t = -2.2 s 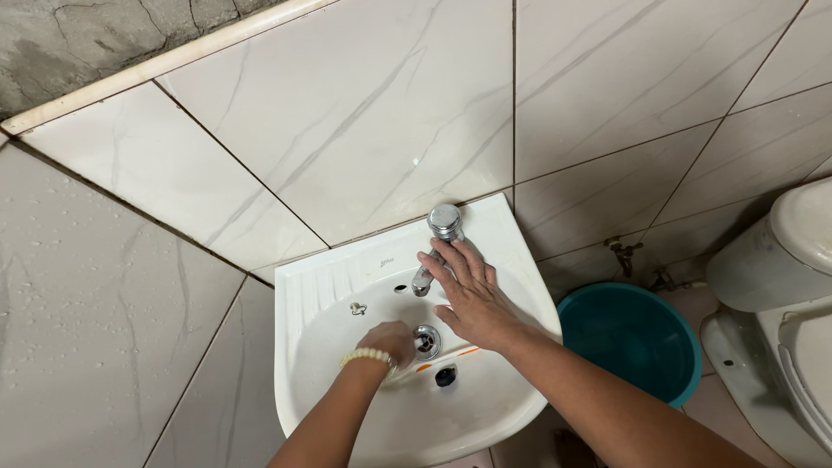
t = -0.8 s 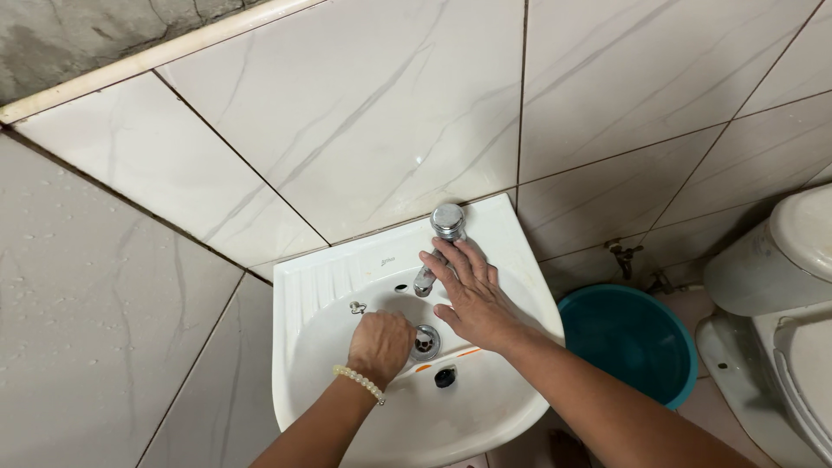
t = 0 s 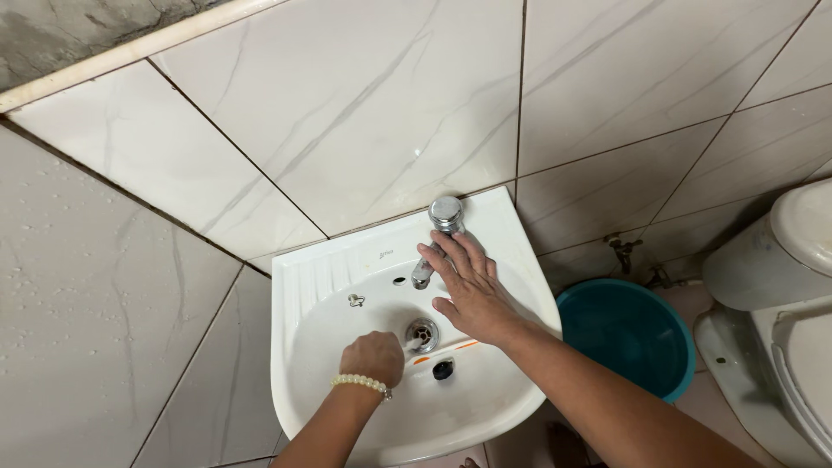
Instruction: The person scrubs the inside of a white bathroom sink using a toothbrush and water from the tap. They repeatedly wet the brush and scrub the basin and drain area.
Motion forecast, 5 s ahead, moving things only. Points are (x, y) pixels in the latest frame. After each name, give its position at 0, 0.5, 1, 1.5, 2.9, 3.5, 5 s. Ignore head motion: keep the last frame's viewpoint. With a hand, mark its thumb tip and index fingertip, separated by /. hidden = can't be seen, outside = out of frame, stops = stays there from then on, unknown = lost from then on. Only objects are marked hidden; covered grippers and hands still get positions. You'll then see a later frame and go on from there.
blue and white toothbrush: (407, 347) (400, 336) (415, 347) (419, 368) (411, 339) (404, 326) (383, 301)
left hand: (387, 351)/(387, 359) (390, 349)/(392, 356) (411, 359)/(411, 347) (412, 374)/(409, 376) (400, 343)/(396, 348) (391, 329)/(390, 334) (370, 308)/(373, 305)
right hand: (437, 303)/(422, 248) (436, 306)/(422, 248) (437, 305)/(424, 247) (437, 304)/(423, 247) (438, 302)/(424, 245) (440, 301)/(423, 247) (455, 291)/(420, 249)

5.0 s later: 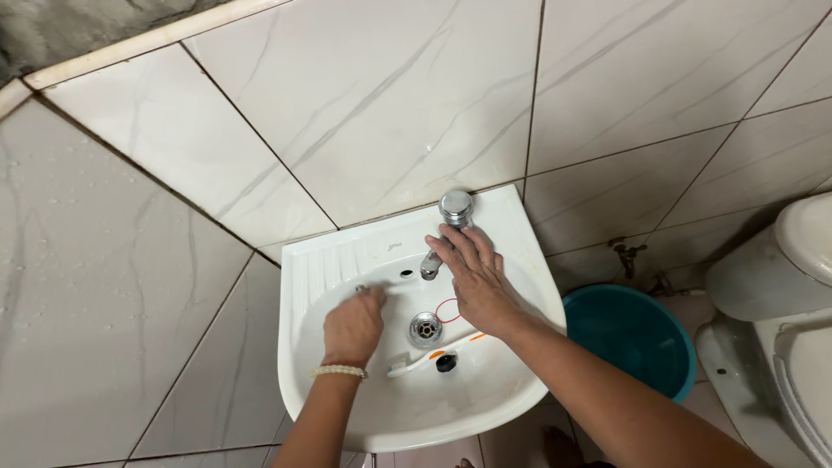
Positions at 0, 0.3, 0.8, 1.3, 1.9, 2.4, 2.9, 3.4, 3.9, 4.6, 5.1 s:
blue and white toothbrush: (390, 291) (399, 280) (406, 294) (417, 293) (406, 279) (361, 302) (366, 295) (408, 335) (433, 338) (419, 353) (469, 359)
left hand: (377, 298)/(380, 295) (387, 292)/(390, 291) (394, 302)/(395, 304) (408, 297)/(407, 297) (392, 290)/(392, 285) (343, 300)/(337, 314) (346, 305)/(345, 317) (403, 336)/(390, 342) (420, 349)/(426, 346) (423, 367)/(420, 386) (459, 367)/(455, 382)
right hand: (461, 283)/(429, 241) (463, 281)/(429, 240) (468, 279)/(430, 239) (471, 273)/(429, 238) (477, 265)/(433, 235) (477, 266)/(433, 234) (473, 268)/(431, 236) (469, 266)/(430, 234) (466, 265)/(430, 235) stops

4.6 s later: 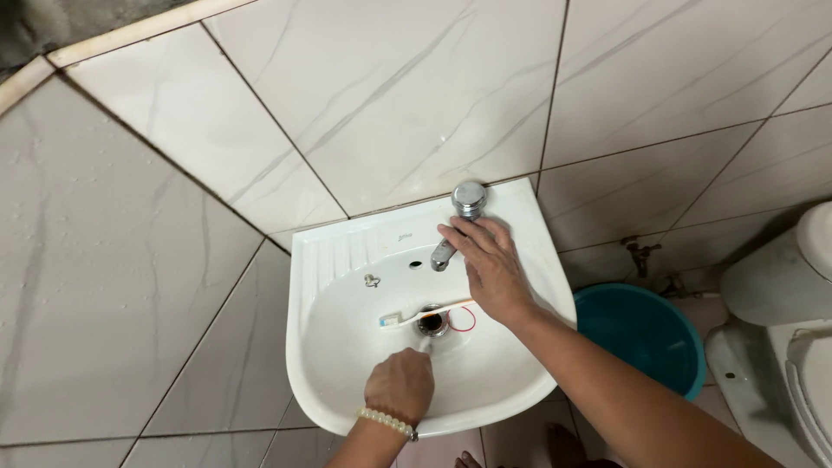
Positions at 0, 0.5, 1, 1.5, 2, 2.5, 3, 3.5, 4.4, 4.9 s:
blue and white toothbrush: (424, 347) (474, 355) (467, 341) (463, 336) (477, 338) (428, 339) (454, 356) (442, 341) (457, 338) (496, 353)
left hand: (427, 362)/(424, 380) (464, 363)/(459, 378) (467, 349)/(463, 366) (468, 347)/(463, 357) (474, 345)/(472, 357) (422, 354)/(419, 366) (439, 368)/(441, 370) (440, 351)/(434, 361) (459, 354)/(455, 369) (484, 369)/(481, 381)

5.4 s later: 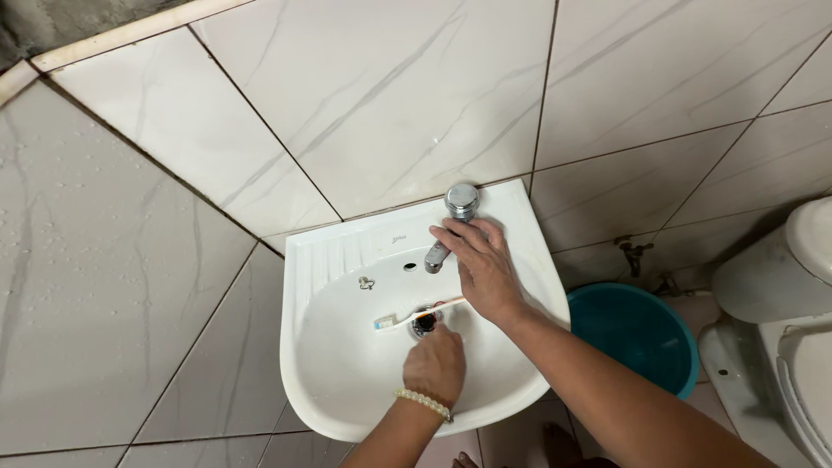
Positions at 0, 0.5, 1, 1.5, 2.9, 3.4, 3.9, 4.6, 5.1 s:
blue and white toothbrush: (446, 325) (418, 347) (449, 359) (467, 363) (459, 350) (390, 377) (381, 347) (357, 354) (320, 324)
left hand: (458, 333)/(454, 350) (423, 368)/(421, 378) (433, 376)/(432, 388) (452, 376)/(448, 386) (448, 370)/(447, 380) (370, 379)/(368, 390) (370, 360)/(366, 377) (345, 364)/(341, 372) (310, 355)/(300, 361)

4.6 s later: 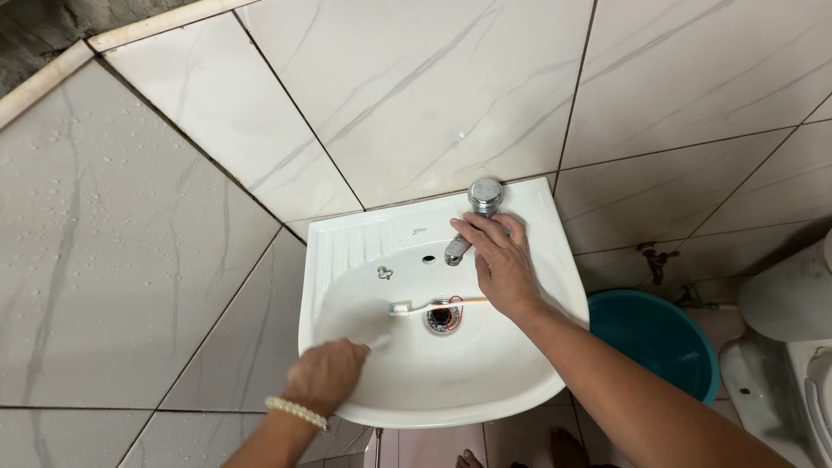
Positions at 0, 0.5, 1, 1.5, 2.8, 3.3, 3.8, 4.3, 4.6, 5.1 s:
blue and white toothbrush: (370, 346) (336, 314) (381, 365) (367, 331) (475, 342) (448, 319) (473, 298) (537, 274) (547, 287) (522, 255)
left hand: (358, 355)/(353, 362) (325, 343)/(315, 348) (355, 365)/(350, 377) (360, 354)/(354, 367) (469, 366)/(464, 372) (428, 342)/(430, 343) (475, 346)/(475, 321) (424, 292)/(425, 280) (426, 296)/(427, 285) (425, 300)/(426, 290)
right hand: (483, 253)/(454, 222) (485, 256)/(455, 224) (484, 253)/(456, 222) (484, 253)/(455, 222) (485, 250)/(457, 220) (491, 272)/(484, 241) (476, 313)/(463, 326) (559, 279)/(572, 281) (567, 280)/(568, 278) (541, 249)/(546, 246)

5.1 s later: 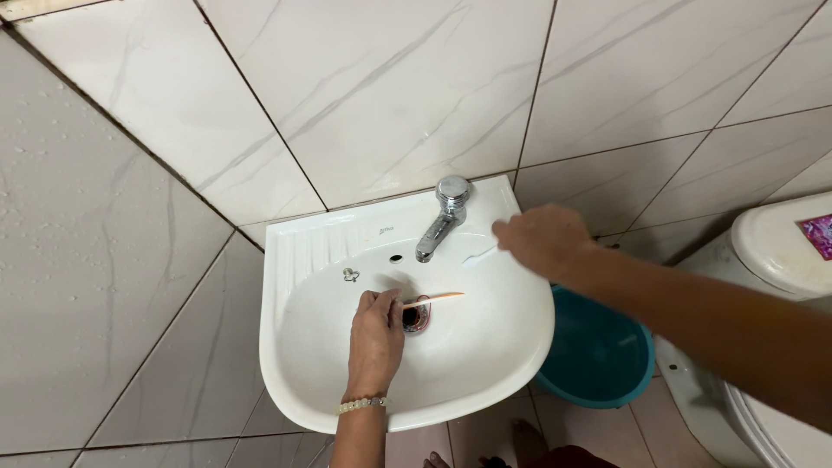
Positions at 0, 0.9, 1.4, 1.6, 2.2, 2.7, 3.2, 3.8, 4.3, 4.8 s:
blue and white toothbrush: (491, 251) (490, 250) (496, 263) (489, 261) (490, 274) (490, 268) (509, 247) (496, 283) (470, 250) (480, 254)
right hand: (509, 244)/(514, 241) (502, 239)/(509, 239) (516, 246)/(514, 252) (508, 244)/(507, 247) (513, 259)/(509, 264) (509, 251)/(505, 257) (525, 237)/(530, 239) (515, 267)/(514, 271) (503, 241)/(492, 234) (487, 248)/(502, 239)

